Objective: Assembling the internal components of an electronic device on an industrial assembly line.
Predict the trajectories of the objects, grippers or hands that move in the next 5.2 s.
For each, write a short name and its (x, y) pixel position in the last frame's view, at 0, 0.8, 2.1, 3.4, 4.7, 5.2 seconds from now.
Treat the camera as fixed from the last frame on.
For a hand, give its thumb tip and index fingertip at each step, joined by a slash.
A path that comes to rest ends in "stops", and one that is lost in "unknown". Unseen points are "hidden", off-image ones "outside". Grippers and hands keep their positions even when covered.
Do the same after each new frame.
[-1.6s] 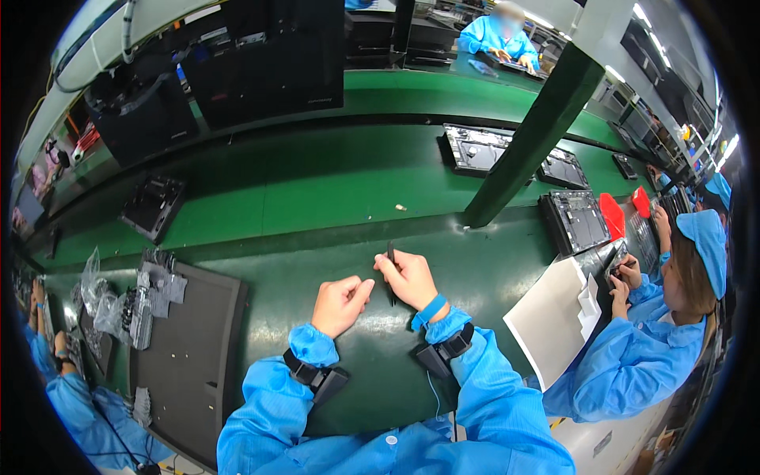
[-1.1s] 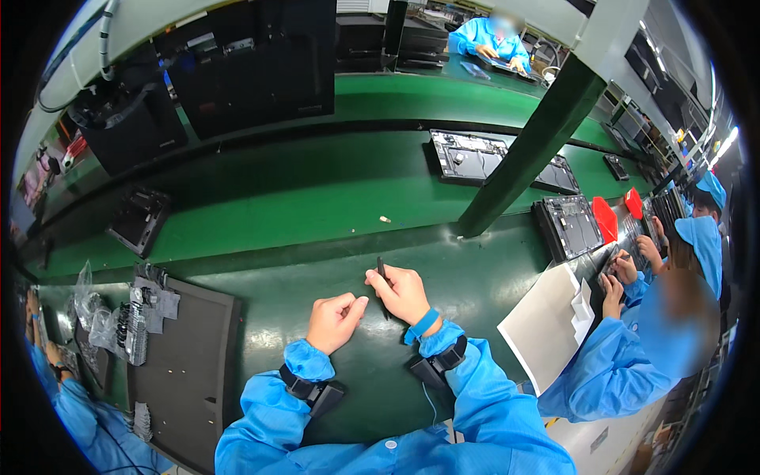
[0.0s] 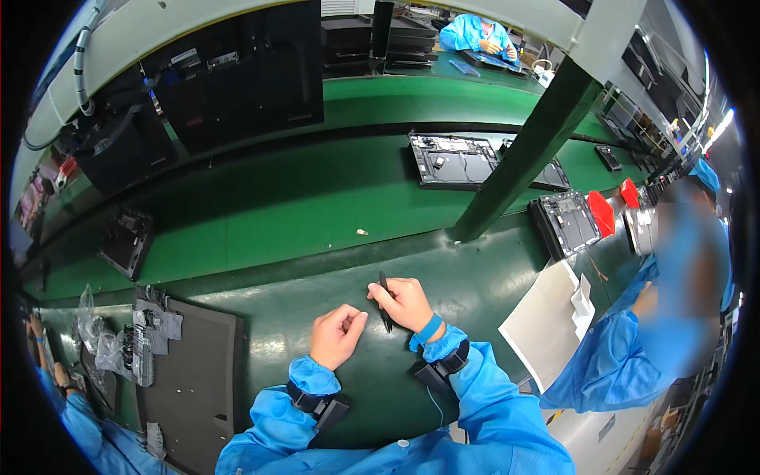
black tweezers: (385, 300) (427, 315) (430, 382) (418, 388) (414, 385) (423, 377)
open gray tablet chassis: (455, 160) (448, 163) (364, 346) stops
left hand: (362, 315)/(359, 320) (413, 176)/(397, 176) (364, 326)/(362, 321) (380, 410)/(396, 387) stops
right hand: (370, 287)/(374, 294) (417, 299)/(414, 308) (419, 382)/(416, 373) (417, 388)/(409, 378) (412, 386)/(406, 378) (414, 380)/(410, 370)

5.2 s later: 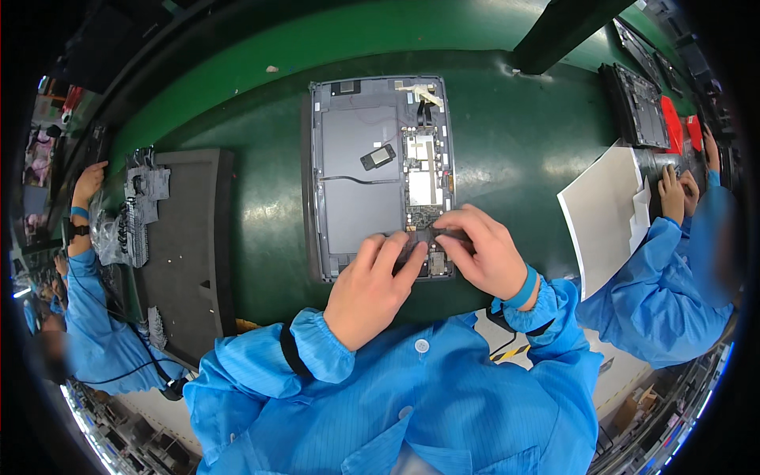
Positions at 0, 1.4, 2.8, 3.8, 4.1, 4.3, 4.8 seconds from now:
black tweezers: (457, 237) (476, 233) (480, 191) (483, 190) (481, 183) (488, 156) (435, 126)
small gray film patch: hidden hidden hidden (161, 180) (157, 189) (148, 190) (350, 127)
left hand: (396, 278)/(420, 245) (416, 283)/(414, 244) (295, 252)/(284, 226) (174, 195)/(164, 182) (167, 203)/(160, 196) (154, 193)/(150, 184) (336, 112)/(341, 92)
right hand: (445, 241)/(442, 225) (468, 247)/(454, 232) (469, 193)/(472, 190) (469, 191)/(468, 189) (464, 184)/(463, 189) (469, 154)/(468, 152) (435, 133)/(440, 111)

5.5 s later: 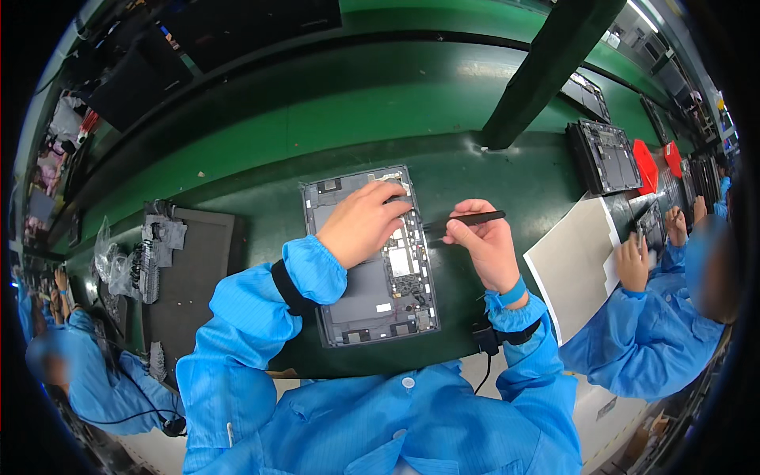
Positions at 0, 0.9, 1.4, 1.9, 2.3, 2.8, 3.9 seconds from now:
black tweezers: (468, 220) (453, 213) (447, 209) (458, 200) (450, 207) stops
left hand: (400, 224)/(407, 208) (393, 220)/(399, 208) (395, 222)/(401, 209) (402, 224)/(405, 213) (408, 230)/(406, 222) (404, 228)/(403, 224) (407, 235)/(399, 214)
right hand: (457, 216)/(456, 209) (437, 214)/(443, 207) (432, 213)/(440, 205) (447, 198)/(447, 197) (438, 204)/(439, 203) (449, 202)/(450, 201) (444, 205)/(447, 201)

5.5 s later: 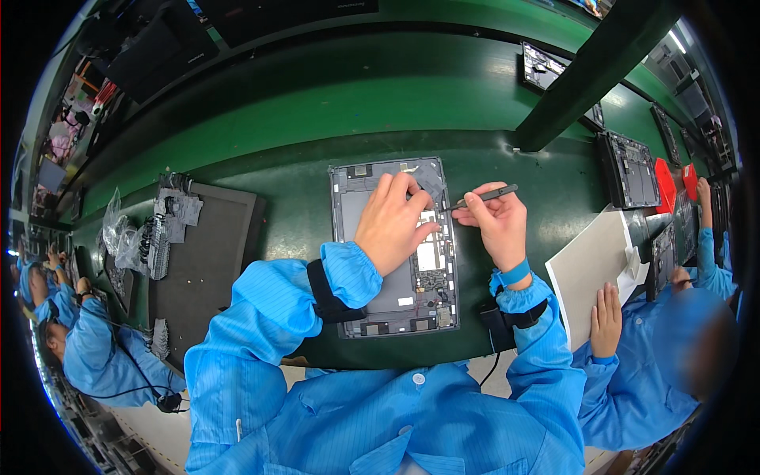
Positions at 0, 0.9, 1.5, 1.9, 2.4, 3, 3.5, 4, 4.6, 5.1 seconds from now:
black tweezers: (481, 197) (482, 197) (480, 197) (480, 201) (480, 204) (482, 203) (491, 201) hidden hidden (466, 245)
right hand: (469, 195)/(474, 191) (468, 195)/(474, 191) (466, 195)/(472, 192) (467, 196)/(473, 194) (467, 200)/(474, 197) (466, 198)/(474, 197) (486, 206)/(478, 199) (460, 216)/(455, 210) (460, 220)/(450, 212) (450, 247)/(454, 238)

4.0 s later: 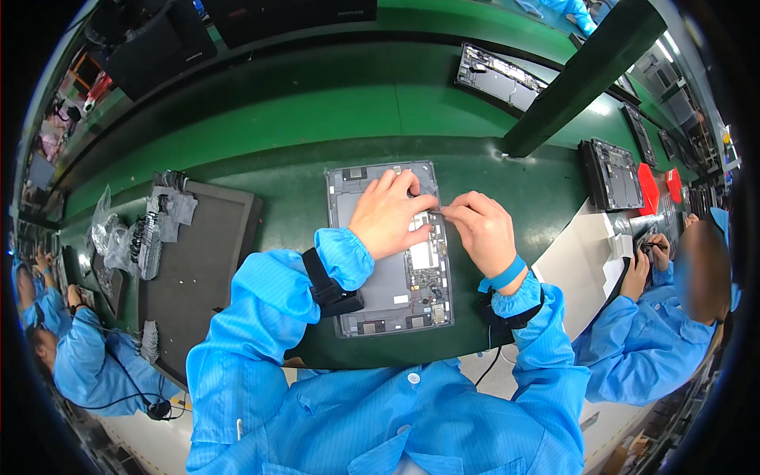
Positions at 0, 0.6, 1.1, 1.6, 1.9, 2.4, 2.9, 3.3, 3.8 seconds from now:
black tweezers: hidden hidden (457, 245) (461, 227) (451, 226) (451, 232) (453, 233) (497, 240) (434, 303)
open gray tablet chassis: (388, 249) (389, 248) (388, 248) (343, 128) (285, 96) (273, 96) stops
open gray tablet chassis: (502, 81) (502, 81) (502, 81) (502, 81) (502, 81) (502, 81) (479, 71) (406, 119) (390, 239)
small gray film patch: (424, 184) (424, 183) (421, 182) (286, 77) hidden hidden hidden hidden hidden
left hand: (425, 228)/(430, 207) (424, 226)/(430, 206) (321, 228)/(317, 222) (288, 127)/(289, 124) (246, 117)/(250, 124) (384, 82)/(381, 93) (415, 57)/(413, 61) (335, 59)/(339, 58) (379, 163)/(381, 143)
right hand: (452, 217)/(448, 211) (452, 222)/(442, 213) (443, 247)/(445, 239) (438, 220)/(431, 219) (418, 229)/(415, 227) (430, 235)/(428, 233) (432, 236)/(424, 232) (466, 235)/(461, 238) (428, 303)/(420, 291)

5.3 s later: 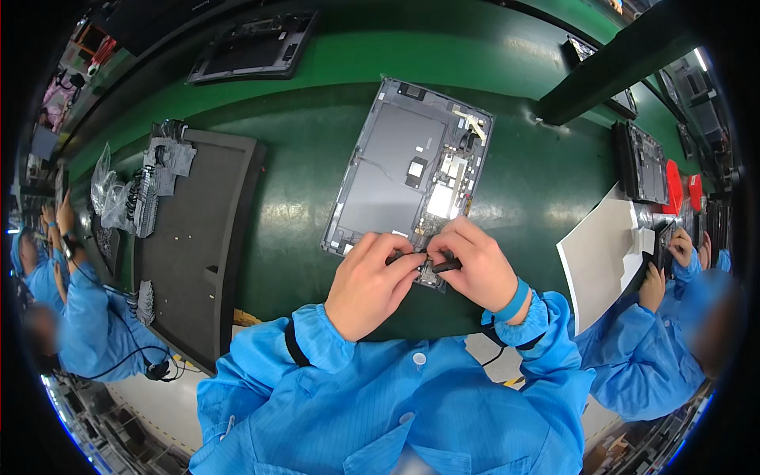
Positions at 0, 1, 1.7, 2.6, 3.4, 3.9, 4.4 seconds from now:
black tweezers: (444, 266) (481, 251) (456, 262) (480, 233) (479, 232) (491, 217) (498, 228)
open gray tablet chassis: (410, 184) (410, 184) (409, 183) (417, 170) stops
left hand: (410, 274)/(421, 258) (409, 286)/(423, 252) (409, 288)/(424, 253) (416, 277)/(447, 231) (417, 273)/(442, 238) (415, 271)/(436, 237) (415, 267)/(434, 235)
right hand: (438, 262)/(439, 250) (462, 247)/(460, 233) (444, 255)/(444, 244) (463, 229)/(468, 213) (463, 231)/(467, 215) (488, 227)/(495, 213) (476, 239)/(472, 222)

